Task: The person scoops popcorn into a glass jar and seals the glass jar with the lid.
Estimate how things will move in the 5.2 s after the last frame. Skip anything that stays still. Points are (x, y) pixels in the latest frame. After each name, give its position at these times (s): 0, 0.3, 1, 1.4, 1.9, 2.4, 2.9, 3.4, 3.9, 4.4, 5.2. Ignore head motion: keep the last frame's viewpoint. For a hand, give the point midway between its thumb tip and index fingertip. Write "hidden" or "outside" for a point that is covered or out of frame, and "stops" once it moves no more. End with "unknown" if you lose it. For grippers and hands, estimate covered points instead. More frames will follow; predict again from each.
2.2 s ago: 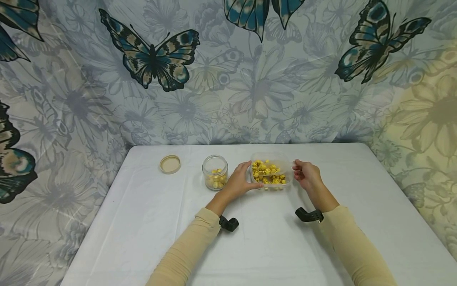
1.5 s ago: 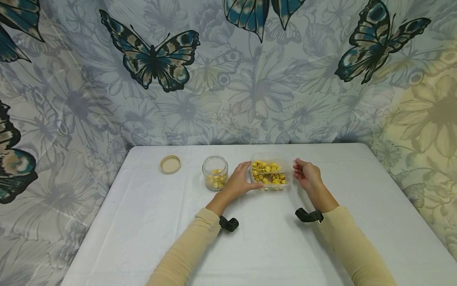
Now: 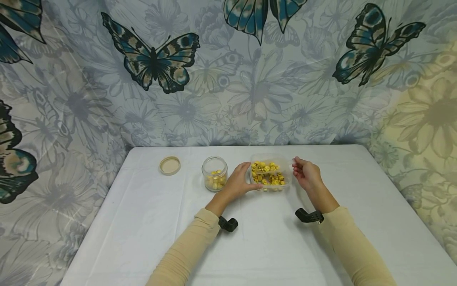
translucent plastic scoop: (274, 168) (274, 167) (273, 162) (272, 161) (268, 157) (263, 155) (259, 153) (253, 153) (245, 155) (242, 157) (239, 155)
left hand: (264, 174) (263, 172) (262, 167) (260, 164) (255, 160) (246, 157) (236, 158) (225, 161) (219, 165) (218, 168) (219, 169)
right hand: (302, 158) (302, 157) (301, 153) (300, 150) (297, 147) (292, 146) (289, 145) (283, 145) (274, 148) (270, 149) (266, 144)

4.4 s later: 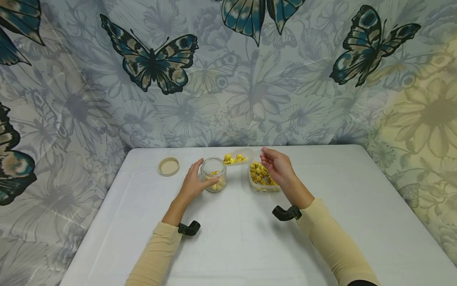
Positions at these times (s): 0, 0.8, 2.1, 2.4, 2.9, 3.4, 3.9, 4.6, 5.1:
translucent plastic scoop: (241, 157) (238, 156) (234, 151) (234, 151) (235, 150) (236, 150) (238, 150) (245, 149) (254, 147)
left hand: (216, 168) (218, 169) (217, 170) (217, 170) (218, 170) (218, 170) (218, 170) (217, 165) (222, 160)
right hand: (269, 149) (264, 144) (255, 134) (257, 135) (257, 135) (259, 135) (261, 135) (270, 134) (280, 132)

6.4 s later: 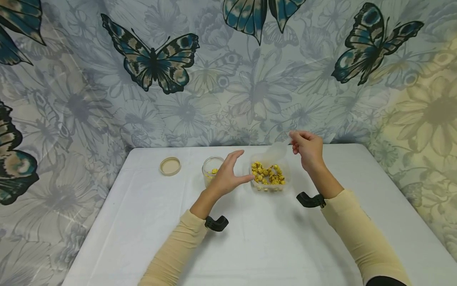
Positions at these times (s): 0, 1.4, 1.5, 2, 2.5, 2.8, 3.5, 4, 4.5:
translucent plastic scoop: (276, 153) (278, 163) (278, 164) (280, 167) (275, 171) stops
left hand: (255, 164) (263, 175) stops
right hand: (296, 133) (288, 147) (287, 149) (293, 150) (296, 158) (293, 161) (296, 163) (295, 163) (300, 164)

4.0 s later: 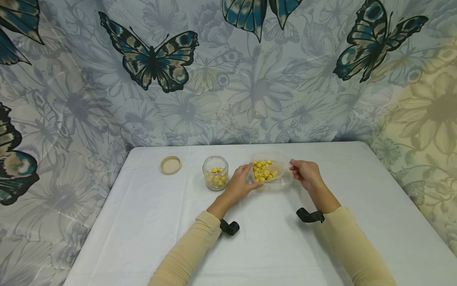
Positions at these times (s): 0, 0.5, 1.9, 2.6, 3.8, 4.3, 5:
translucent plastic scoop: (273, 169) (275, 169) (275, 169) (276, 168) (276, 166) (275, 164) (270, 157)
right hand: (296, 162) (301, 163) (304, 162) (305, 162) (304, 158) (303, 155) (299, 147)

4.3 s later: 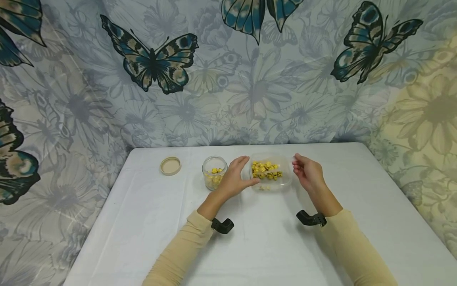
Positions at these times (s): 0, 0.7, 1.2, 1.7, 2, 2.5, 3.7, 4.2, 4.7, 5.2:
translucent plastic scoop: (273, 164) (269, 158) (260, 155) (248, 156) (245, 157) (241, 158) (238, 155) (234, 152) stops
left hand: (260, 168) (253, 162) (241, 161) (231, 160) (226, 162) (218, 165) (219, 169) stops
right hand: (302, 155) (297, 147) (289, 145) (277, 145) (273, 147) (270, 148) (262, 141) (255, 136) stops

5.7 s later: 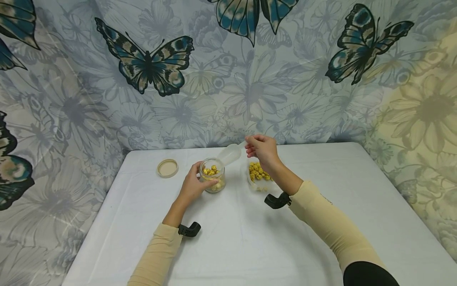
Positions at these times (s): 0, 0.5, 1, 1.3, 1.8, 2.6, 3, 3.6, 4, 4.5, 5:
translucent plastic scoop: (230, 154) (230, 154) (232, 153) (234, 152) (241, 150) (253, 147) (258, 146) (270, 148) (274, 150) (278, 153) (279, 157)
left hand: (216, 171) (216, 171) (217, 171) (217, 171) (216, 168) (224, 157) (232, 153) (245, 157) (251, 161) (258, 169) (258, 171)
right hand: (252, 138) (252, 139) (254, 137) (257, 136) (266, 134) (278, 130) (283, 130) (293, 133) (297, 135) (299, 139) (298, 141)

